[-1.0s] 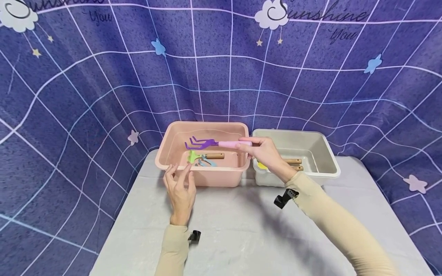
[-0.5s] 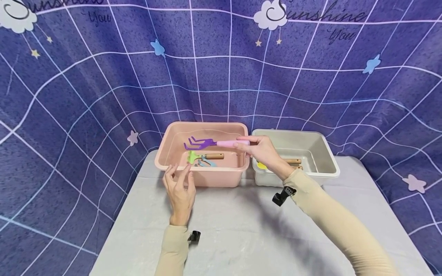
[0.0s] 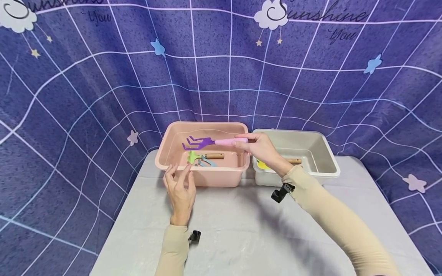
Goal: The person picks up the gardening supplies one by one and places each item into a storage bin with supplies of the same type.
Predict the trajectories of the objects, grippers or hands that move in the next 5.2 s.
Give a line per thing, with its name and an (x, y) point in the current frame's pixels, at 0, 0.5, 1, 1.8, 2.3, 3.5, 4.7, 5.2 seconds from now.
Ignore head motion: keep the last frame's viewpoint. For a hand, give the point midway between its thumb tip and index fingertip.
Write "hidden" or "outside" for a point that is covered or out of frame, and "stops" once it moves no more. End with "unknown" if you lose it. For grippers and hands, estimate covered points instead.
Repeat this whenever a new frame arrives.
purple hand rake with pink handle: (215, 142) (214, 143) (213, 143) (210, 145) (209, 146) (208, 152) hidden hidden
right hand: (230, 141) (227, 140) (226, 139) (222, 140) (219, 141) (214, 146) (217, 145) (221, 147)

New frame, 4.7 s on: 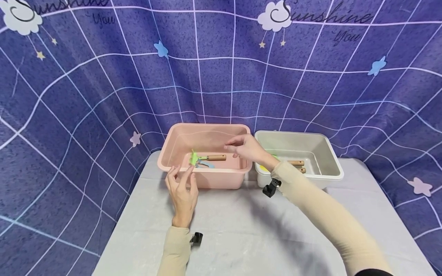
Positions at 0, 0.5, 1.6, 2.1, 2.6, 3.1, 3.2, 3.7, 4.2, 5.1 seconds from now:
right hand: (220, 147) (223, 149) (232, 157) (237, 159) (243, 163) (248, 164) (248, 165) (251, 168) (253, 172) (265, 183)

